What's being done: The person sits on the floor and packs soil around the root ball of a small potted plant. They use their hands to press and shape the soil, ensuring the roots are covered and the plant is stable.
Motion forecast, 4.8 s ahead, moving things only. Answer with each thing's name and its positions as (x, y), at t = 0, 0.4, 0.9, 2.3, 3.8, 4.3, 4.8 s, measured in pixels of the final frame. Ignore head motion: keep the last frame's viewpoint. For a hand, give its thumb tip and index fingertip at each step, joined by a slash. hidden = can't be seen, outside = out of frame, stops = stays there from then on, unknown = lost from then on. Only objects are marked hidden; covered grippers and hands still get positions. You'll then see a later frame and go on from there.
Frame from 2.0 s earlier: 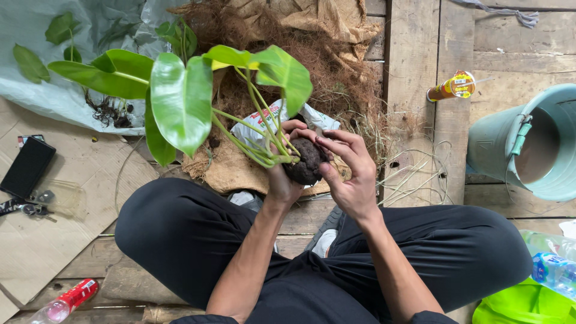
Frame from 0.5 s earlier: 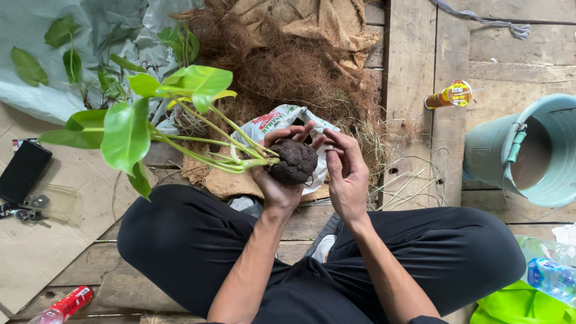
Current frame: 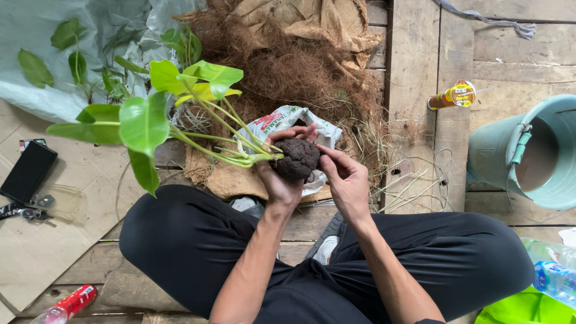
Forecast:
green leafy plant with soil root ball: (291, 157) (295, 151) (285, 147) (318, 160) (337, 158) (289, 148) (296, 150)
left hand: (266, 141)/(293, 134) (266, 138)/(301, 125) (261, 137)/(284, 126) (313, 148)/(327, 136) (309, 145)/(321, 121) (262, 131)/(293, 117) (295, 139)/(303, 125)
right hand: (322, 158)/(316, 145) (327, 157)/(326, 138) (313, 163)/(318, 146) (344, 144)/(339, 120) (363, 144)/(337, 136) (312, 166)/(323, 133) (309, 172)/(310, 161)

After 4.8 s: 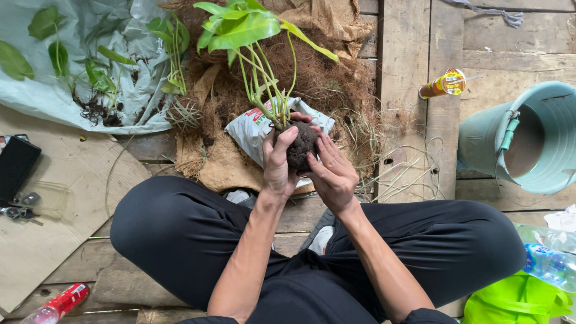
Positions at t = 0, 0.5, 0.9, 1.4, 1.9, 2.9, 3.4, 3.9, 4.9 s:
green leafy plant with soil root ball: (293, 142) (292, 140) (291, 141) (297, 143) (293, 141) (299, 144) (296, 140) (306, 135) (293, 146)
left hand: (292, 131)/(299, 117) (285, 128)/(293, 116) (289, 133)/(293, 116) (295, 135)/(295, 108) (287, 129)/(290, 106) (294, 136)/(304, 117) (299, 135)/(300, 116) (297, 148)/(276, 105) (273, 122)/(308, 124)
right hand: (306, 164)/(307, 153) (302, 170)/(310, 152) (345, 133)/(352, 123) (344, 135)/(345, 122) (339, 138)/(349, 119) (317, 167)/(325, 114) (313, 159)/(327, 111) (306, 159)/(318, 122) (308, 162)/(325, 123)

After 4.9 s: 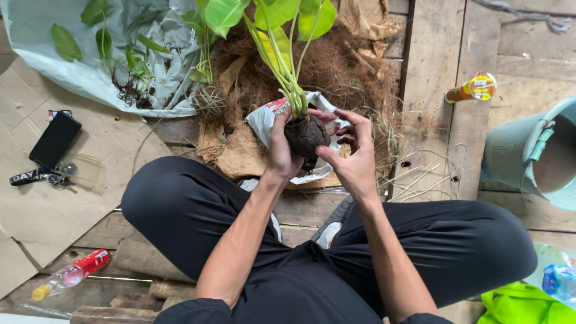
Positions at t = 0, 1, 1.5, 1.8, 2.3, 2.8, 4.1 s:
green leafy plant with soil root ball: (304, 132) (281, 125) (281, 125) (280, 124) (279, 126) (278, 124) (276, 122)
left hand: (286, 109)/(320, 113) (256, 115)/(281, 103) (254, 115)/(279, 103) (254, 115)/(279, 103) (253, 115)/(278, 103) (252, 114)/(277, 101) (249, 113)/(273, 100)
right hand: (317, 147)/(337, 112) (311, 145)/(312, 138) (314, 137)/(316, 126) (309, 146)/(310, 142) (327, 121)/(327, 112) (343, 113)/(347, 109) (369, 125)/(379, 108)

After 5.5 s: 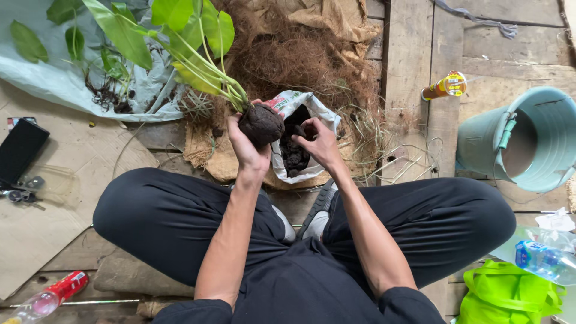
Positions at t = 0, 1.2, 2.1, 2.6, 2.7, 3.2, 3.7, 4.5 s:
green leafy plant with soil root ball: (259, 121) (277, 135) (287, 144) (290, 148) (289, 147) (286, 143) (284, 140) (284, 138)
small dark clump of soil: (301, 132) (324, 120) (314, 131) (313, 133) (312, 132) (310, 127) (306, 122) (306, 123)
left hand: (237, 112)/(259, 100) (259, 110)/(292, 118) (270, 118)/(304, 127) (275, 122)/(305, 124) (275, 120)/(304, 128) (270, 118)/(300, 127) (266, 116)/(296, 122) (266, 116)/(297, 123)
right hand: (296, 138)/(304, 128) (329, 127)/(327, 112) (317, 138)/(317, 123) (329, 124)/(329, 120) (343, 114)/(342, 106) (362, 109)/(366, 93) (316, 141)/(316, 126) (361, 111)/(371, 88)

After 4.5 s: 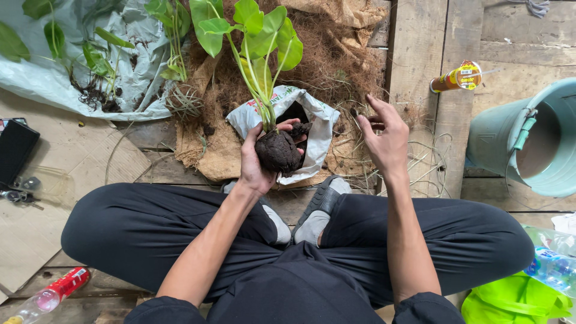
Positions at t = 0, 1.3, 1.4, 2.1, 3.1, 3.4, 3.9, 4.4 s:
green leafy plant with soil root ball: (276, 147) (276, 148) (277, 148) (287, 155) (276, 130) (274, 126) (284, 138) (291, 145)
small dark clump of soil: (301, 131) (302, 130) (302, 130) (308, 139) (318, 125) (324, 126) (329, 116) (315, 125)
left hand: (258, 123)/(291, 130) (258, 123)/(291, 132) (258, 123)/(291, 132) (273, 129)/(303, 138) (245, 109)/(285, 108) (242, 107)/(283, 105) (270, 116)/(306, 110) (276, 123)/(315, 111)
right hand: (360, 118)/(371, 93) (367, 114)/(374, 98) (368, 116)/(374, 97) (316, 142)/(311, 132) (327, 135)/(325, 121) (320, 140)/(323, 118) (337, 126)/(331, 110) (320, 133)/(329, 118)

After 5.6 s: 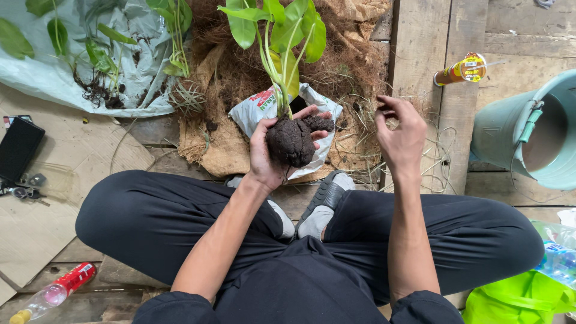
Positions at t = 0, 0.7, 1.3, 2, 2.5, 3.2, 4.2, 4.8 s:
green leafy plant with soil root ball: (289, 139) (279, 132) (289, 111) (275, 116) (299, 114) (311, 112) (355, 93) (341, 99)
small dark clump of soil: (318, 124) (333, 111) (312, 122) hidden hidden hidden hidden hidden
left hand: (274, 117)/(316, 107) (261, 111)/(297, 101) (277, 100)/(291, 87) (263, 106)/(265, 94) (308, 113)/(297, 90) (328, 102)/(308, 87) (363, 86)/(355, 65) (330, 83)/(326, 69)
right hand: (376, 113)/(379, 98) (344, 113)/(334, 106) (316, 131)/(322, 111) (295, 137)/(303, 120) (326, 137)/(340, 111) (341, 123)/(347, 105) (391, 142)/(409, 105) (380, 143)/(372, 103)

